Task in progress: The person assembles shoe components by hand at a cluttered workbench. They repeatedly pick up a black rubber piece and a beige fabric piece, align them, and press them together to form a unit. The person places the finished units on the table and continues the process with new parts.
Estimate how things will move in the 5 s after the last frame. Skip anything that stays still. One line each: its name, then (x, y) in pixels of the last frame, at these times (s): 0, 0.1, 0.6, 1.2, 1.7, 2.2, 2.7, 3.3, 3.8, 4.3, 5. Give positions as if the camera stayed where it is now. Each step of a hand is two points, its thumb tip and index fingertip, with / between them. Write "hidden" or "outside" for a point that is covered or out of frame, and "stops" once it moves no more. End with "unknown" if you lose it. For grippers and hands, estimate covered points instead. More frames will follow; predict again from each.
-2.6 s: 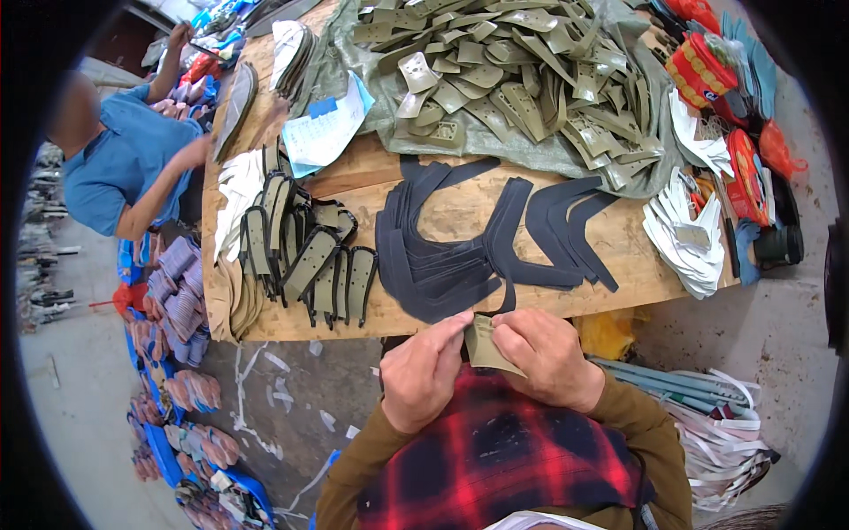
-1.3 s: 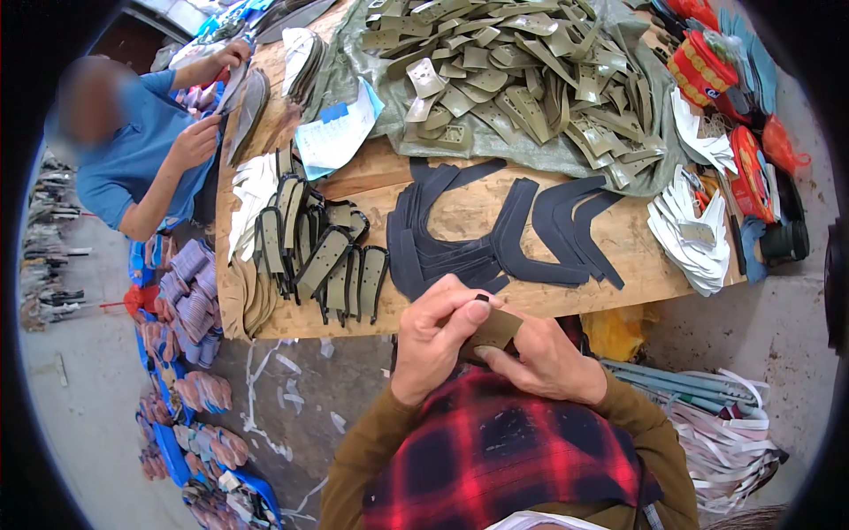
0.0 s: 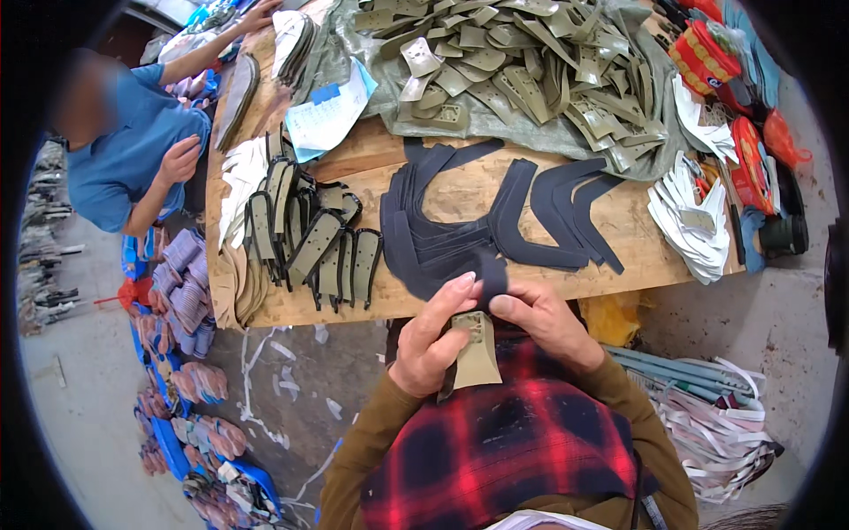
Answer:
olive-beige perforated insert: (474, 347) (470, 342) (482, 323) (491, 301) (484, 277) (492, 317) (492, 314) (476, 290) (510, 350) (504, 316) (514, 302)
black curved strip: (490, 278) (511, 282) (512, 275) (505, 284) (498, 274) (476, 306) (498, 363) (495, 335) (488, 328) (486, 301) (499, 287)
left hand: (477, 331)/(465, 324) (470, 330)/(459, 324) (477, 313)/(464, 309) (471, 305)/(468, 297) (479, 292)/(475, 277) (506, 318)/(514, 307) (480, 291)/(493, 315) (430, 241)/(451, 260) (498, 347)/(489, 338) (491, 314)/(483, 317) (507, 305)/(518, 293)
right hand: (495, 298)/(475, 298) (497, 292)/(478, 291) (491, 293)/(482, 288) (507, 287)/(491, 286) (573, 234)/(540, 222) (502, 274)/(519, 294) (492, 276)/(509, 294) (486, 292)/(493, 297) (508, 331)/(505, 322) (513, 280)/(512, 281) (517, 247)/(515, 263)

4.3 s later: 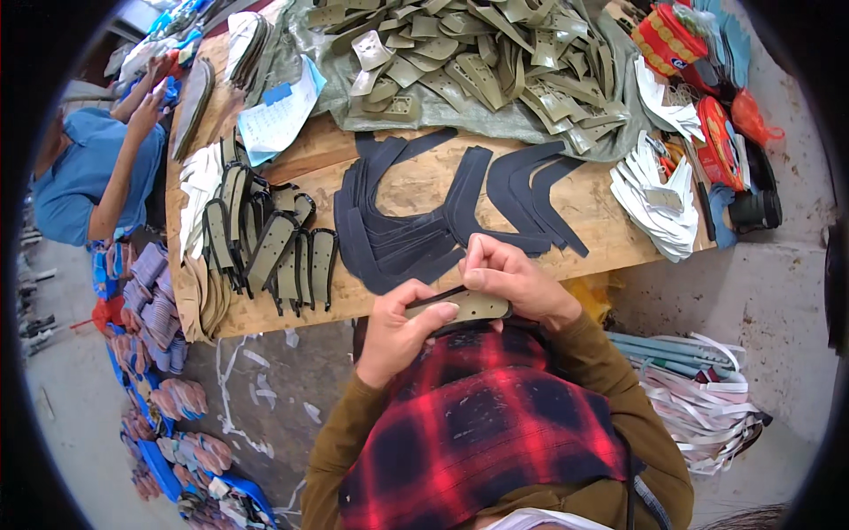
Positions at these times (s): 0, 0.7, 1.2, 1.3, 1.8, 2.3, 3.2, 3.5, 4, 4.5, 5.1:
olive-beige perforated insert: (464, 307) (472, 292) (454, 265) (452, 263) (460, 289) (450, 287) (227, 192) stops
black curved strip: (444, 294) (456, 279) (459, 224) (456, 221) (451, 258) (436, 268) (236, 185) stops
olive-beige perforated insert: hidden hidden hidden hidden hidden hidden hidden hidden hidden (372, 52) (476, 118)
black curved strip: hidden hidden hidden hidden hidden hidden hidden (381, 278) (361, 268) (354, 284) (374, 275)
left hand: (450, 307)/(442, 310) (464, 296)/(477, 283) (441, 281)/(455, 276) (434, 274)/(458, 280) (435, 275)/(480, 291) (455, 303)/(475, 296) (267, 254)/(272, 245) (234, 237)/(214, 221) (366, 285)/(398, 268) (354, 289)/(372, 271) (341, 276)/(365, 246)
right hand: (468, 271)/(468, 271) (469, 236)/(469, 253) (462, 254)/(442, 214) (471, 241)/(440, 208) (457, 238)/(458, 242) (461, 249)/(442, 244) (477, 236)/(467, 244) (403, 299)/(403, 286) (403, 291)/(394, 282) (382, 61)/(400, 51) (519, 111)/(506, 100)

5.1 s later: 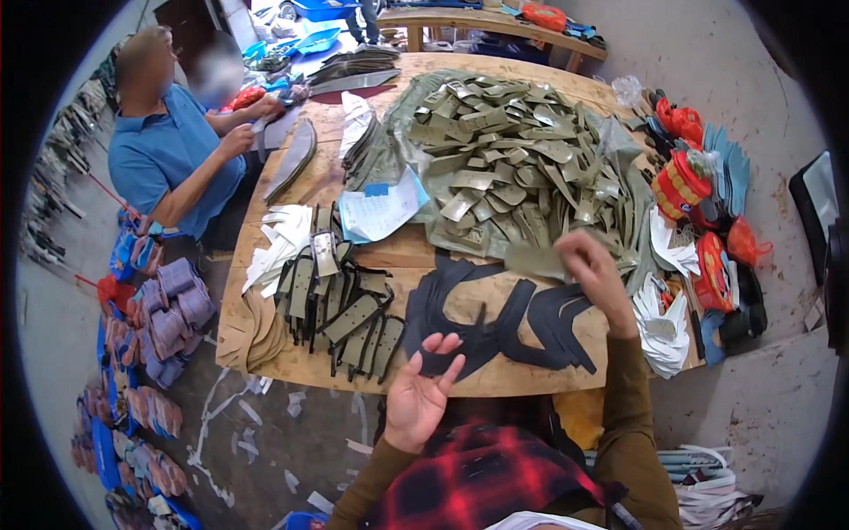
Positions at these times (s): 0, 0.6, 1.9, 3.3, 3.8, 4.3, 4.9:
olive-beige perforated insert: (535, 260) (514, 412) (504, 361) (493, 382) (485, 381) (486, 375) (502, 374)
black curved strip: (440, 360) (452, 356) (462, 351) (516, 363) (477, 371) (476, 362) (486, 359)
left hand: (415, 355)/(438, 337) (431, 348)/(446, 333) (456, 360)/(481, 346) (473, 381)/(475, 370) (458, 377)/(461, 368) (467, 363)/(475, 359) (471, 351)/(494, 352)
right hand: (565, 259)/(558, 250) (518, 422)/(509, 411) (493, 375)/(501, 350) (495, 395)/(500, 377) (488, 389)/(493, 369) (494, 387)/(499, 378) (502, 389)/(504, 364)

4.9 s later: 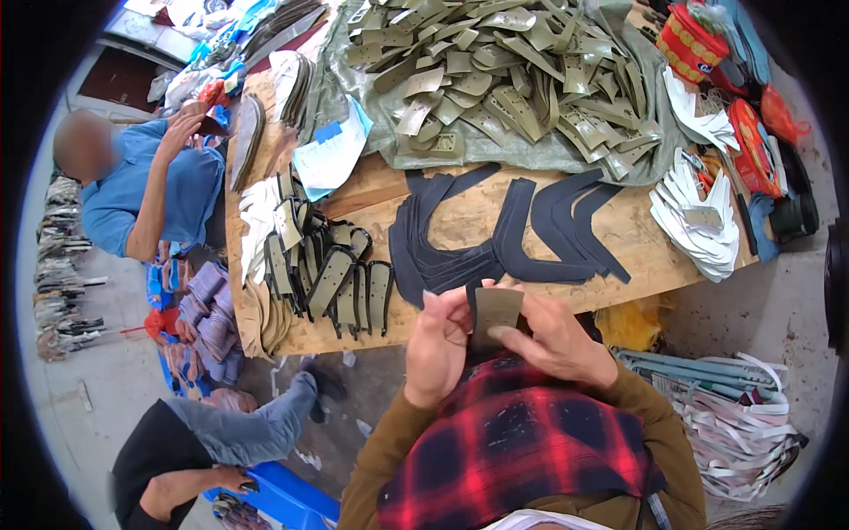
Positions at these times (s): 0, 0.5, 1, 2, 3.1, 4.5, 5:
olive-beige perforated insert: (497, 313) (489, 326) (491, 319) (480, 333) (493, 310) (511, 318) (524, 369)
black curved strip: (474, 298) (507, 332) (471, 305) (514, 288) (495, 298) (551, 347) (555, 378)
left hand: (449, 294)/(483, 287) (471, 283)/(480, 296) (485, 330)/(496, 315) (471, 329)/(462, 325) (475, 312)/(471, 303) (479, 305)/(433, 245) (507, 364)/(502, 357)
right hand: (504, 328)/(500, 299) (489, 350)/(480, 309) (497, 344)/(488, 312) (496, 296)/(487, 292) (530, 288)/(505, 279) (513, 318)/(528, 315) (510, 355)/(516, 343)

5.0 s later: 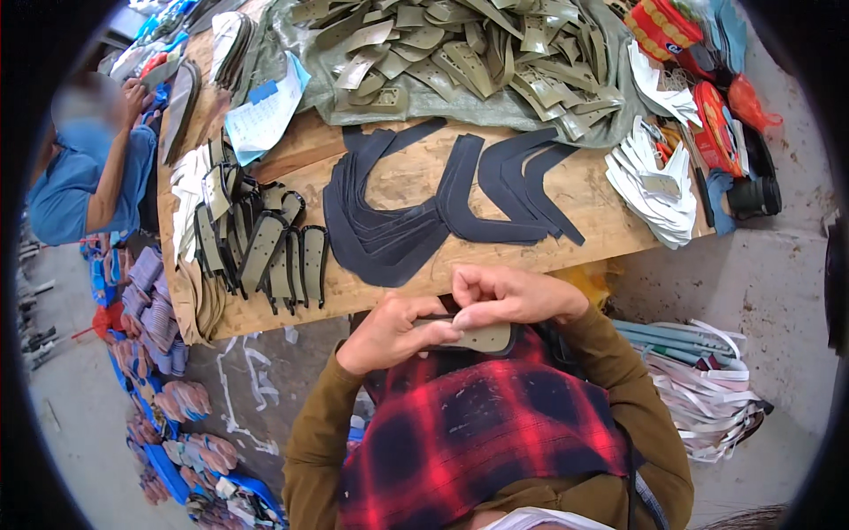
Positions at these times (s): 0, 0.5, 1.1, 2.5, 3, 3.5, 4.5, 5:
olive-beige perforated insert: (475, 337) (465, 294) (439, 240) (446, 288) (221, 233) (235, 242) stops
black curved strip: (509, 344) (445, 284) (452, 208) (434, 271) (240, 224) (252, 242) stops
olive-beige perforated insert: hidden hidden hidden hidden hidden hidden (496, 180) (495, 300)
black curved strip: hidden hidden hidden hidden (457, 213) (435, 228) (350, 258) (382, 250)
left hand: (457, 332)/(451, 325) (450, 299)/(451, 302) (409, 251)/(433, 270) (453, 307)/(469, 299) (238, 246)/(184, 228) (435, 251)/(465, 246) (316, 260)/(338, 234) (347, 248)/(377, 225)
right hand: (460, 322)/(465, 309) (465, 253)/(473, 256) (436, 246)/(432, 209) (458, 254)/(446, 247) (468, 230)/(476, 218) (471, 253)/(469, 244) (515, 157)/(518, 160) (501, 318)/(490, 303)

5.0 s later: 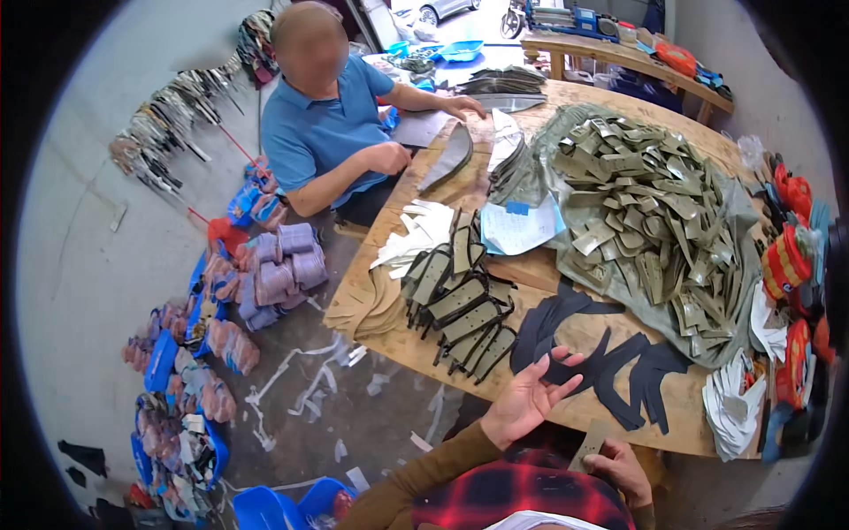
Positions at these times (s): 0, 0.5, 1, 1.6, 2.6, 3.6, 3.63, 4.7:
olive-beige perforated insert: (592, 447) (643, 412) (624, 378) (604, 385) (594, 430) (588, 416) stops
black curved strip: (560, 370) (568, 378) (570, 383) (569, 375) (571, 369) (611, 396) (611, 396) (579, 394)
left hand: (541, 355)/(565, 352) (549, 363)/(574, 357) (563, 370)/(587, 366) (564, 374)/(587, 369) (572, 392)/(598, 383) (571, 406)/(584, 394) (570, 406)/(583, 394) (583, 402)/(584, 397)
right hand: (589, 460)/(586, 448) (637, 422)/(641, 402) (610, 395)/(619, 373) (592, 401)/(602, 377) (593, 428)/(603, 415) (587, 424)/(596, 410) (586, 424)/(596, 411) (567, 434)/(574, 402)

